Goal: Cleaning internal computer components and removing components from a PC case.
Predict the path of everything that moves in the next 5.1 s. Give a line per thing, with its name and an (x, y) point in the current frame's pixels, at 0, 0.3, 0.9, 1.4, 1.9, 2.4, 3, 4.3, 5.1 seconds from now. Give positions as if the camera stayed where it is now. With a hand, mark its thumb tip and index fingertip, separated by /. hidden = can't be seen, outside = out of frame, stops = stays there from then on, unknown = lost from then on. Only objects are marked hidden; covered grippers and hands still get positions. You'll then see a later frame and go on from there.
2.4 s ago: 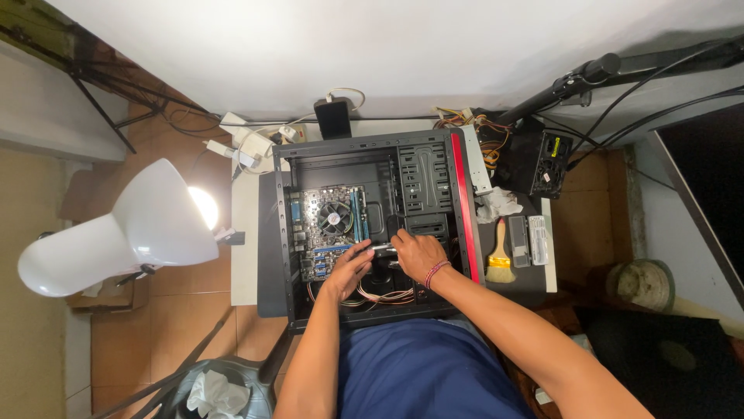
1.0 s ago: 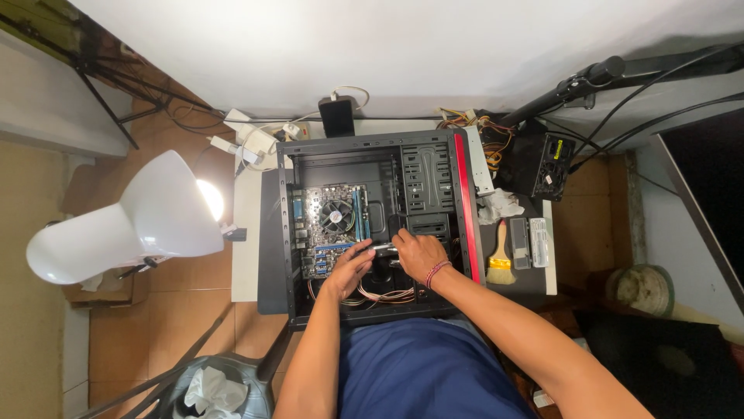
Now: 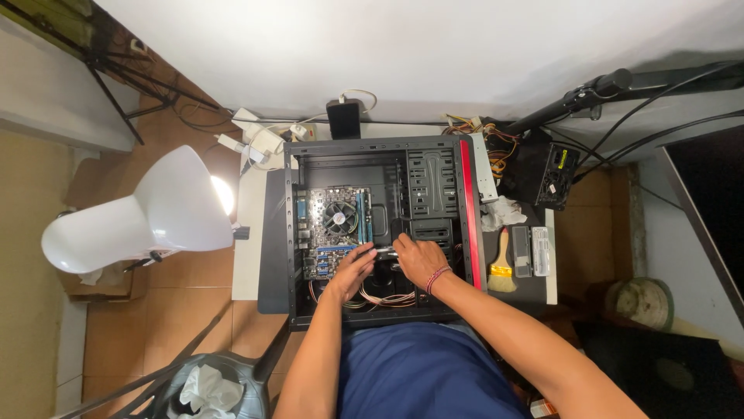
3.5-inch hard drive: (386, 251) (383, 253) (380, 253) (377, 253) (374, 256) (365, 257) (360, 244) (402, 247) (406, 239)
left hand: (373, 253)/(373, 245) (371, 254)/(371, 246) (368, 254)/(365, 244) (366, 255)/(362, 245) (363, 257)/(358, 248) (353, 253)/(344, 243) (345, 247)/(330, 228) (378, 265)/(374, 193) (389, 255)/(379, 190)
right hand: (401, 256)/(403, 251) (400, 257)/(401, 252) (396, 258)/(398, 252) (395, 257)/(397, 253) (392, 260)/(394, 255) (377, 266)/(380, 253) (367, 262)/(375, 246) (422, 297)/(456, 261) (429, 283)/(453, 259)

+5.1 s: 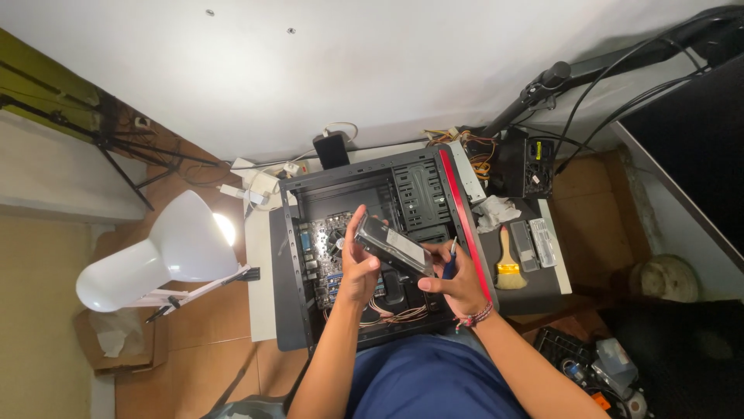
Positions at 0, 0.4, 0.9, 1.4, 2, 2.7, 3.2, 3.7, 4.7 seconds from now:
3.5-inch hard drive: (394, 247) (398, 244) (399, 247) (404, 253) (433, 261) (451, 255) (457, 253) (449, 250) (422, 248)
blue-handled screwdriver: (450, 263) (452, 263) (451, 269) (461, 264) (479, 257) (494, 253) hidden hidden hidden
left hand: (378, 262)/(364, 208) (386, 253)/(386, 227) (380, 251)/(403, 237) (380, 251)/(410, 231) (401, 251)/(452, 232) (415, 242)/(465, 228) (419, 245)/(474, 223) (411, 242)/(467, 220) (400, 240)/(426, 229)
right hand: (423, 284)/(443, 259) (423, 283)/(447, 261) (417, 290)/(444, 269) (457, 244)/(444, 256) (485, 238)/(471, 249) (493, 241)/(483, 226) (485, 250)/(482, 234) (484, 249)/(490, 234) (477, 259)/(482, 238)

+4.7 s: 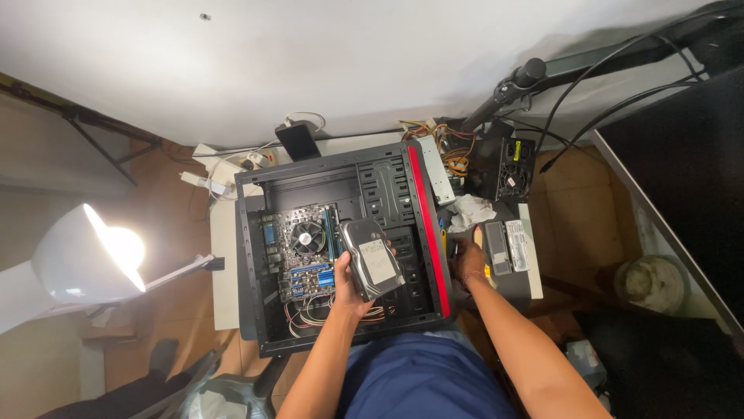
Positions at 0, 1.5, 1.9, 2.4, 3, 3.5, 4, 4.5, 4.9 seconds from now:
3.5-inch hard drive: (372, 258) (362, 261) (366, 263) (367, 259) (375, 242) (384, 256) (378, 264) (366, 274) (358, 278)
yellow utility knife: (444, 241) (444, 241) (444, 241) (454, 231) (408, 234) hidden hidden hidden hidden
left hand: (346, 251)/(381, 237) (340, 259)/(366, 246) (345, 263)/(374, 249) (347, 260)/(374, 246) (394, 256)/(364, 236) (340, 247)/(357, 243) (338, 261)/(348, 250) (342, 298)/(335, 254) (334, 300)/(329, 257)
right hand: (449, 261)/(456, 239) (445, 249)/(452, 248) (450, 241)/(450, 245) (453, 235)/(459, 235) (403, 242)/(393, 233) (412, 232)/(393, 224) (407, 241)/(390, 235) (398, 252)/(383, 242) (391, 260)/(377, 248)

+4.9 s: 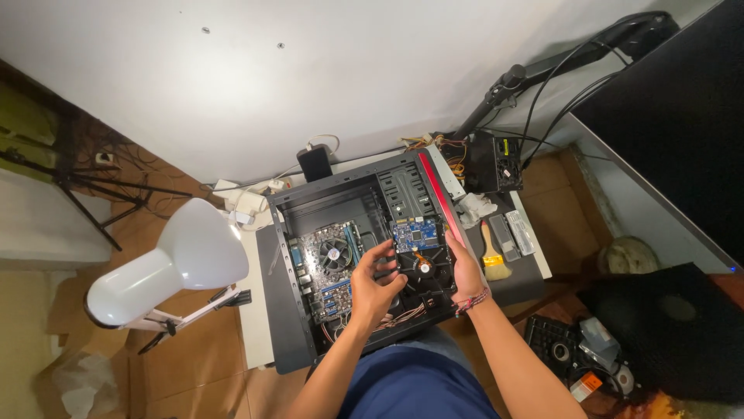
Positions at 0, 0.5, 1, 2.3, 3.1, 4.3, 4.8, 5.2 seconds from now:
3.5-inch hard drive: (421, 255) (417, 250) (419, 237) (411, 258) (422, 249) (433, 236) (418, 239) (423, 248)
wooden paintbrush with red tip: (491, 254) (491, 254) (491, 254) (491, 254) (493, 238) (516, 219) (457, 265) (459, 257)
yellow utility knife: hidden (444, 227) (447, 223) (485, 214) (476, 243) (476, 243) (476, 243) hidden
left hand: (403, 278)/(391, 242) (435, 276)/(392, 238) (443, 253)/(401, 230) (383, 258)/(422, 242) (397, 249)/(432, 235) (456, 262)/(404, 225) (443, 262)/(392, 231) (429, 272)/(391, 235)
right hand: (448, 233)/(431, 227) (443, 233)/(423, 234) (449, 228)/(430, 228) (488, 205)/(469, 219) (490, 242)/(496, 234) (507, 219)/(508, 219) (438, 249)/(438, 254) (446, 241)/(432, 239)

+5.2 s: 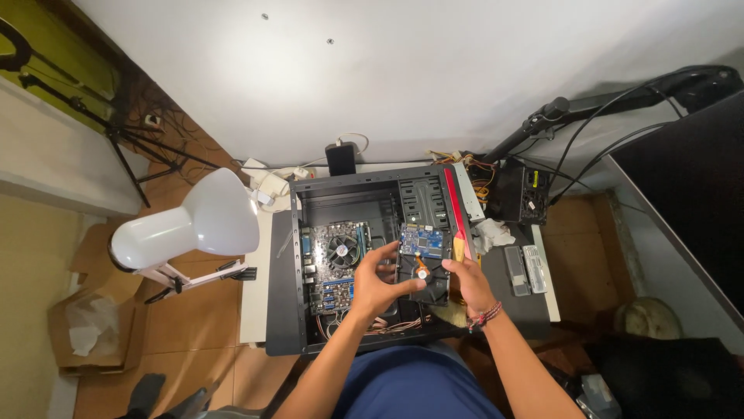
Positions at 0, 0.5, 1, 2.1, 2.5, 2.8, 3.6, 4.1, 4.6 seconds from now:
3.5-inch hard drive: (423, 263) (428, 275) (434, 271) (450, 266) (444, 262) (439, 263) (413, 266) (397, 277) (401, 275)
wooden paintbrush with red tip: (458, 279) (460, 293) (468, 288) (483, 276) (478, 275) (474, 279) (459, 289) (460, 251) (487, 243)
left hand: (422, 287)/(394, 244) (400, 273)/(400, 252) (418, 282)/(409, 253) (444, 278)/(427, 247) (441, 277)/(418, 244) (445, 283)/(417, 242) (417, 286)/(403, 255) (371, 268)/(417, 273) (373, 266)/(420, 267)
right hand: (447, 261)/(435, 256) (451, 274)/(440, 258) (458, 273)/(446, 257) (471, 262)/(459, 251) (467, 258)/(453, 250) (464, 261)/(451, 250) (461, 261)/(437, 250) (473, 246)/(457, 238) (500, 238)/(485, 234)

